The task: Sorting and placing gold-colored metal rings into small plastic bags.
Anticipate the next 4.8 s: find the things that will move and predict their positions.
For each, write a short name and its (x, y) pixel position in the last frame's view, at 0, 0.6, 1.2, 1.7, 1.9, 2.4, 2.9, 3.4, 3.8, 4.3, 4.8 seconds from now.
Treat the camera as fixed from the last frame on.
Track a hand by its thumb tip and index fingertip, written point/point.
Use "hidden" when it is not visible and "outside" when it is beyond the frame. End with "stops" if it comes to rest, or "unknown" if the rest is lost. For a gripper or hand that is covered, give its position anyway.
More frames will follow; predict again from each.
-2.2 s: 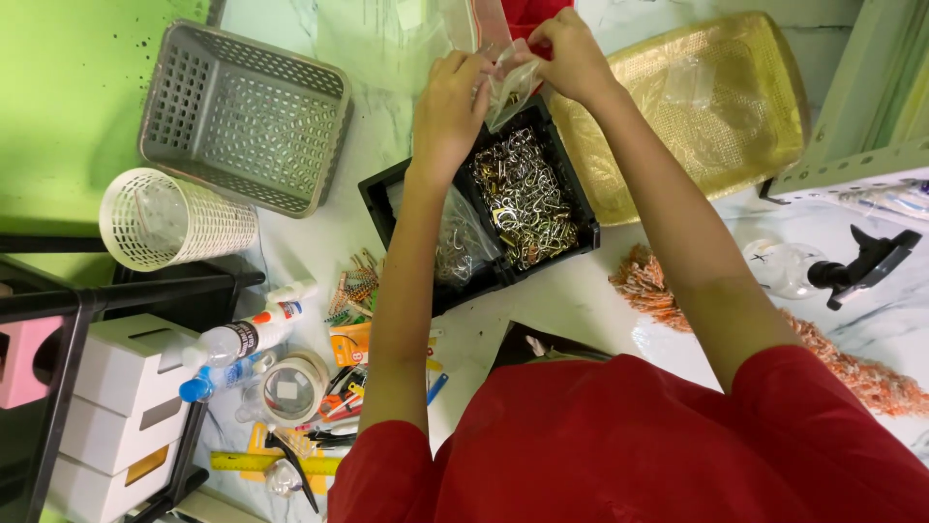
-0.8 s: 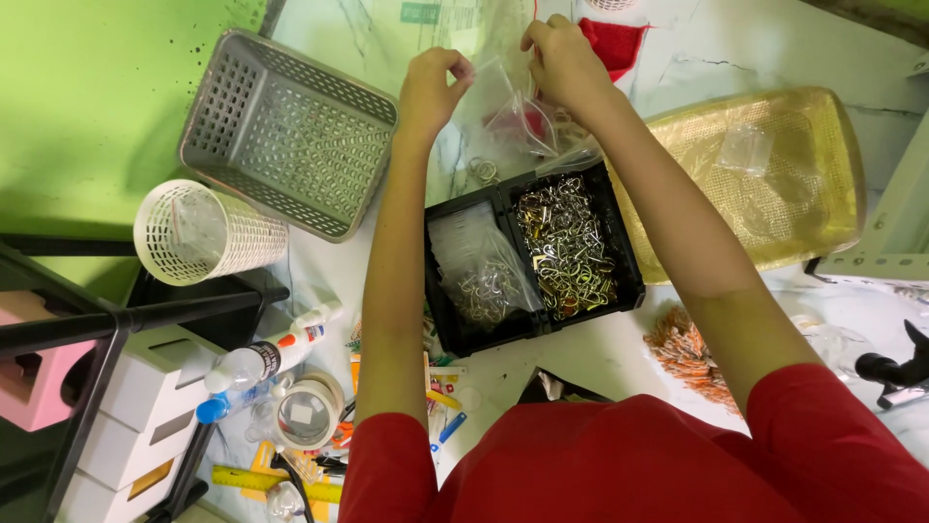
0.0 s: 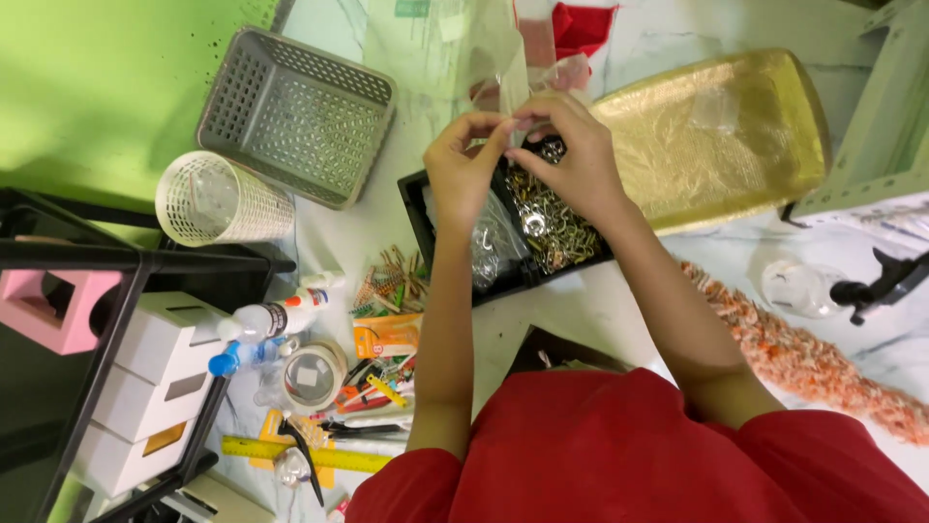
small clear plastic bag: (512, 90) (556, 144) (691, 137) (656, 149) (628, 164) (629, 158) (633, 159) (634, 158) stops
left hand: (505, 126)/(503, 120) (597, 180)/(593, 180) (655, 156)/(643, 154) (635, 163)/(656, 131) (610, 176)/(623, 124) (544, 191)/(562, 185) (545, 208)/(546, 212) (569, 191)/(568, 184) (556, 246)/(571, 233) (560, 237)/(559, 237) (567, 248)/(560, 236)
right hand: (508, 151)/(521, 113) (602, 191)/(599, 184) (733, 137)/(741, 147) (683, 156)/(688, 165) (652, 159)/(652, 168) (641, 168)/(643, 166) (646, 168)/(653, 169) stops

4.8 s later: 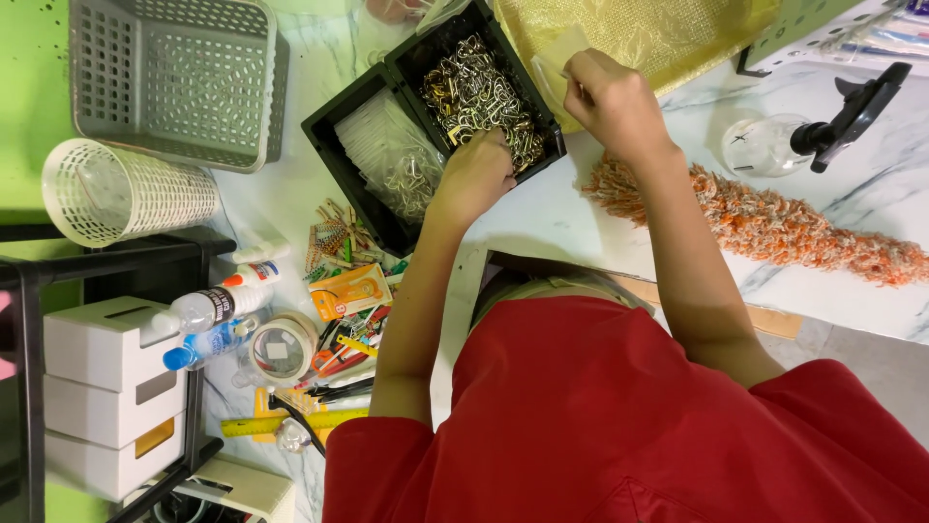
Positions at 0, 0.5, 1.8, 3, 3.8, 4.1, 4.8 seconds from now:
small clear bag with gold clasps: (443, 10) (443, 10) (443, 10) outside outside outside (514, 42)
small clear plastic bag: (556, 62) (552, 65) (556, 66) (570, 96) stops
left hand: (508, 187)/(497, 175) (552, 100)/(545, 87) (513, 167)/(519, 141) (444, 7)/outside outside outside (437, 122)/(436, 114)
right hand: (575, 81)/(579, 76) (569, 83)/(573, 78) (566, 93)/(576, 88) (479, 2)/outside outside (535, 38)/(523, 36) (485, 129)/(472, 123)

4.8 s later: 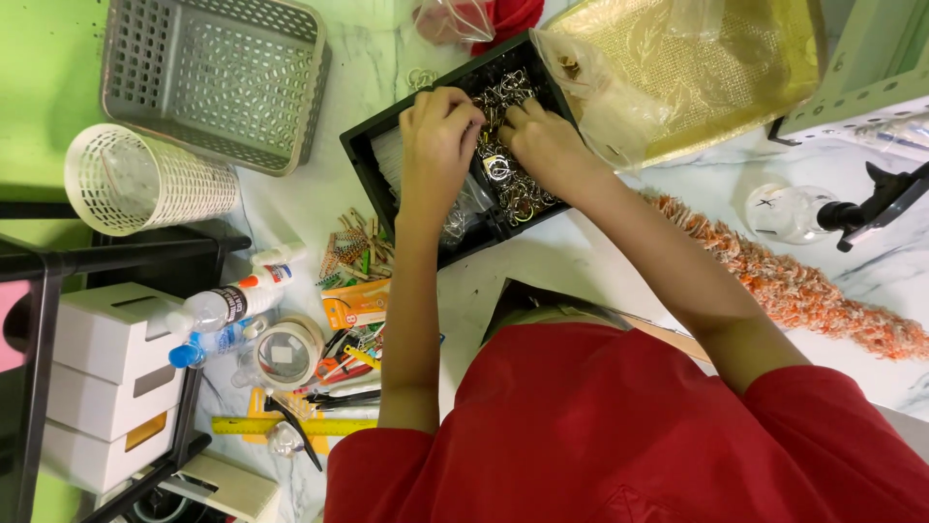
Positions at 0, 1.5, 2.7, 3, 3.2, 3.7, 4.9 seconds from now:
clear bag of silver clasps: (464, 206) (435, 191) (438, 192) (436, 198) (446, 200) (435, 183) (454, 185)
silver metal clasp: hidden hidden (484, 139) (454, 163) (462, 167) (466, 134) hidden
left hand: (483, 133)/(483, 125) (431, 173)/(425, 170) (434, 169)/(427, 167) (449, 177)/(440, 152) (463, 179)/(457, 152) (470, 174)/(433, 146) (460, 163)/(452, 161)
right hand: (523, 145)/(511, 137) (503, 169)/(500, 148) (489, 140)/(479, 121) (460, 155)/(452, 143) (459, 154)/(454, 143) (472, 136)/(469, 123) (522, 174)/(509, 162)

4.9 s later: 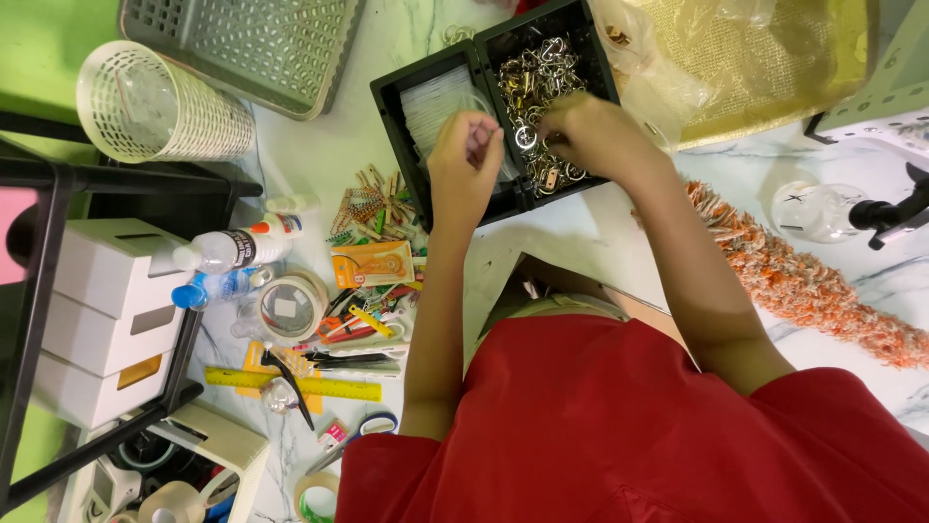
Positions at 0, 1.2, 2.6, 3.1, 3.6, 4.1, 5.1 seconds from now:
clear bag of silver clasps: (496, 153) (481, 141) stops
small metal ring clasp: hidden hidden hidden hidden (563, 86) (677, 119) hidden
left hand: (496, 132)/(489, 129) outside (488, 3)/outside (486, 1)/outside (556, 75)/(564, 41) (640, 154)/(658, 134) (640, 126)/(647, 116)
right hand: (556, 152)/(544, 138) outside outside (530, 126)/(525, 99) (569, 113)/(565, 98) (686, 125)/(686, 115) (674, 116)/(687, 99)

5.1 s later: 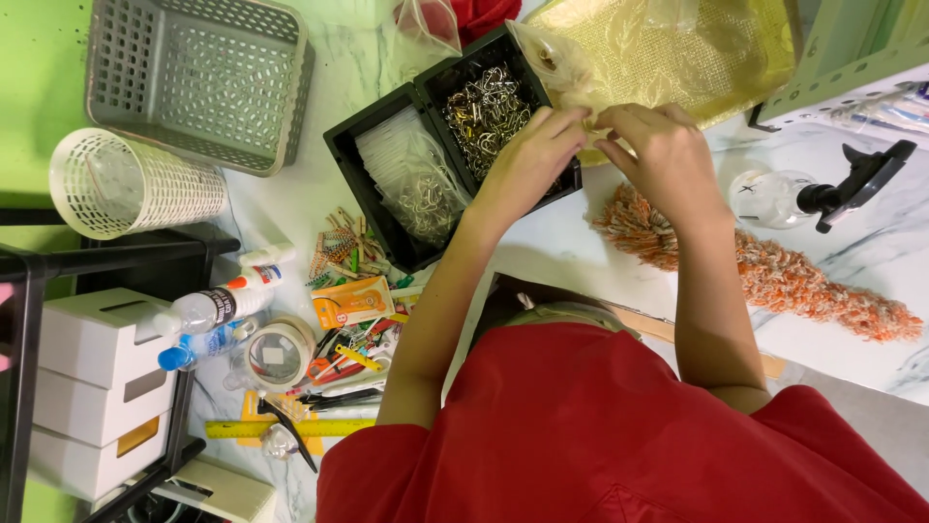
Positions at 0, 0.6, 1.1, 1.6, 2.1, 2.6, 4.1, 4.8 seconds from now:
silver metal clasp: hidden hidden hidden hidden (469, 152) (421, 175) hidden hidden
left hand: (575, 153)/(578, 144) (549, 153)/(550, 150) (519, 159)/(521, 146) (519, 153)/(522, 149) (443, 162)/(419, 140) (414, 177)/(387, 151) (430, 175)/(429, 166) (432, 170)/(433, 164)
right hand: (600, 142)/(608, 126) (580, 166)/(590, 157) (585, 173)/(587, 155) (563, 187)/(565, 162) (467, 160)/(475, 145) (432, 186)/(422, 172) (492, 175)/(493, 164) (494, 182)/(495, 177)

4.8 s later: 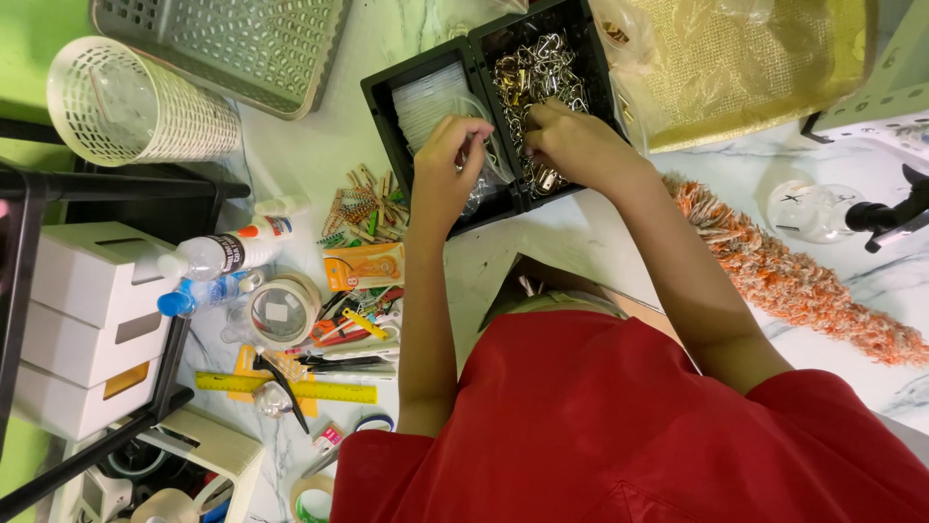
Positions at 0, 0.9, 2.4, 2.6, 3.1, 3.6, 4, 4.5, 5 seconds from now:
clear bag of silver clasps: (485, 160) (476, 139) stops
small metal ring: hidden (534, 100) outside hidden hidden hidden hidden hidden hidden
left hand: (482, 135)/(485, 129) (523, 111)/(519, 73) outside outside (487, 14)/(492, 1) (496, 39)/(496, 24) (494, 43)/(494, 28) stops
right hand: (537, 157)/(538, 152) (543, 104)/(547, 91) outside (514, 43)/(510, 36) (535, 63)/(528, 51) (525, 63)/(522, 49) (519, 70)/(521, 43) (516, 64)/(520, 50) (517, 53)/(524, 51)

